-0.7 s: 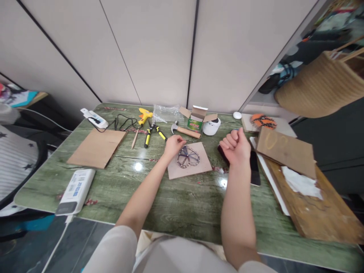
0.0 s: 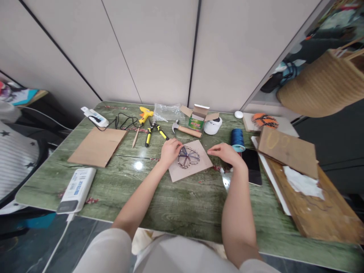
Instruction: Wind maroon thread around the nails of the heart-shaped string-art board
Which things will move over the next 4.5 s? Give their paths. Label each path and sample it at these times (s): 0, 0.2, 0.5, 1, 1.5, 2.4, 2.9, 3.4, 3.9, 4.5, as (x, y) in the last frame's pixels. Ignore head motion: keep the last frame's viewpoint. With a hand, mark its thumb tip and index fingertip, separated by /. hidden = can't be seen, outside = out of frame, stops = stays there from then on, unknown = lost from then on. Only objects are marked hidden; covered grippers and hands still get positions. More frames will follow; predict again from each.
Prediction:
heart string-art board: (189, 160) (189, 160) (189, 160) (190, 160) (196, 161) (197, 162) (197, 162) (198, 165) stops
maroon thread strand: (196, 150) (196, 152) (199, 152) (201, 149) (207, 147) (201, 140) (205, 149) (205, 158) stops
left hand: (182, 146)/(182, 147) (184, 148)/(183, 148) (185, 148)/(185, 149) (185, 146)/(188, 144) (206, 151)/(201, 146) (197, 145)/(197, 145) (200, 150)/(200, 149) (197, 150)/(200, 149) (201, 164)/(207, 155) (198, 160)/(201, 153)
right hand: (209, 152)/(209, 154) (210, 156)/(210, 157) (213, 159)/(215, 161) (216, 153)/(216, 157) (215, 146)/(215, 148) (208, 134)/(205, 137) (209, 149)/(210, 154) (206, 160)/(209, 164) (207, 161)/(210, 167) (207, 160)/(212, 167)

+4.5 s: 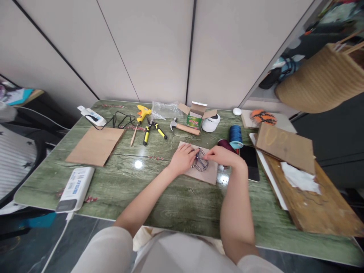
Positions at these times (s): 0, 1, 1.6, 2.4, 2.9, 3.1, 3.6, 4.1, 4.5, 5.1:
maroon thread strand: (203, 156) (201, 154) (204, 158) (204, 158) (210, 146) (210, 141) (213, 141) (204, 143) (202, 141) (203, 146)
left hand: (196, 157)/(200, 150) (196, 149)/(193, 151) (199, 158)/(204, 153) (197, 159)/(204, 152) (197, 158)/(204, 152) (204, 155)/(206, 146) (207, 147)/(207, 147) (198, 143)/(196, 144) (197, 145)/(196, 146) (198, 150)/(198, 150)
right hand: (205, 157)/(210, 164) (205, 158)/(210, 163) (205, 159)/(209, 164) (209, 161)/(203, 159) (215, 142)/(212, 142) (218, 139)/(215, 138) (224, 132)/(221, 128) (213, 138)/(208, 134) (209, 138)/(204, 136) (206, 145)/(205, 147)

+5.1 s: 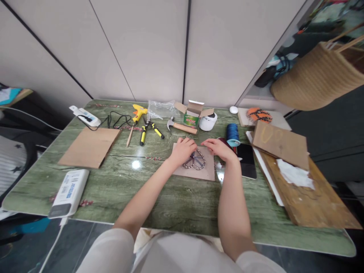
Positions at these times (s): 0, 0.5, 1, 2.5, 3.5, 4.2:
maroon thread strand: (200, 146) (204, 154) (204, 155) (205, 160) (208, 148) (206, 147)
left hand: (196, 150)/(195, 149) (195, 150)/(195, 149) (195, 152)/(195, 151) (192, 154)/(196, 150) (202, 150)/(203, 149) (199, 149)/(198, 150)
right hand: (204, 144)/(202, 146) (206, 154)/(206, 155) (211, 158)/(206, 158) (213, 162)/(207, 163) (216, 151)/(211, 150) (218, 152)/(211, 150)

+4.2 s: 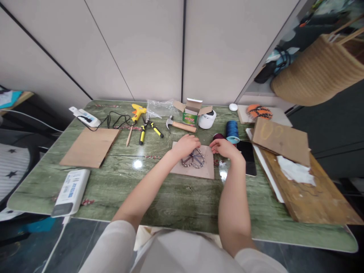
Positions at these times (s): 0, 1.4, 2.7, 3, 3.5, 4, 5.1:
maroon thread strand: (205, 146) (203, 138) (197, 142) (199, 144) (199, 166) (196, 167) (204, 164)
left hand: (198, 148)/(197, 148) (196, 140)/(195, 141) (194, 141)/(194, 141) (192, 143)/(192, 144) (194, 147)/(192, 147) (189, 149)/(188, 150) (192, 167)/(193, 160)
right hand: (217, 150)/(211, 148) (213, 138)/(209, 137) (201, 143)/(199, 144) (206, 146)/(205, 148) (203, 169)/(207, 165) (200, 172)/(198, 172) (208, 165)/(211, 174)

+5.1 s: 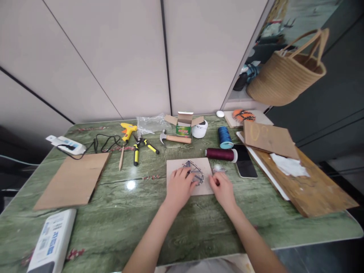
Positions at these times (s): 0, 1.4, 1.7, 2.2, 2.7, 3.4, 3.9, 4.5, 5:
heart string-art board: (189, 177) (185, 170) stops
maroon thread strand: (207, 175) (200, 161) (199, 157) (194, 153) (194, 151) (193, 151) (194, 151) (195, 153) (194, 160)
left hand: (196, 182)/(195, 174) (192, 175)/(190, 167) (196, 162)/(193, 158) (190, 154)/(190, 154) (183, 150)/(186, 149) (180, 151)/(182, 150) (181, 156)/(181, 156) (183, 159)/(184, 158) (184, 160)/(186, 158)
right hand: (211, 176)/(216, 185) (206, 161)/(210, 166) (204, 158)/(209, 164) (195, 153)/(198, 157) (205, 155)/(204, 156) (207, 153)/(204, 153) (211, 152)/(207, 151) (209, 152)/(207, 154) (200, 157)/(200, 160)

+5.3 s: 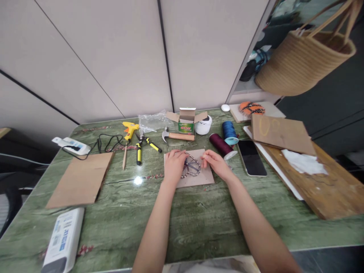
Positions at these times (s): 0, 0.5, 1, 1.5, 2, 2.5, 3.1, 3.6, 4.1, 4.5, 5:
maroon thread strand: (198, 159) (199, 159) (200, 157) (206, 155) (199, 154) (199, 150) (196, 156) (195, 153) stops
left hand: (187, 159)/(190, 157) (187, 159)/(189, 157) (189, 158)/(190, 156) (203, 161)/(203, 162) (199, 156)/(196, 155) (192, 150)/(193, 150) (193, 149)/(192, 149) (189, 149)/(190, 150) (187, 149)/(188, 150) stops
right hand: (204, 156)/(204, 159) (204, 155)/(204, 159) (205, 154)/(205, 158) (209, 151)/(208, 153) (211, 149)/(210, 152) (206, 154)/(205, 155) (199, 160)/(199, 162) (202, 158)/(198, 157) stops

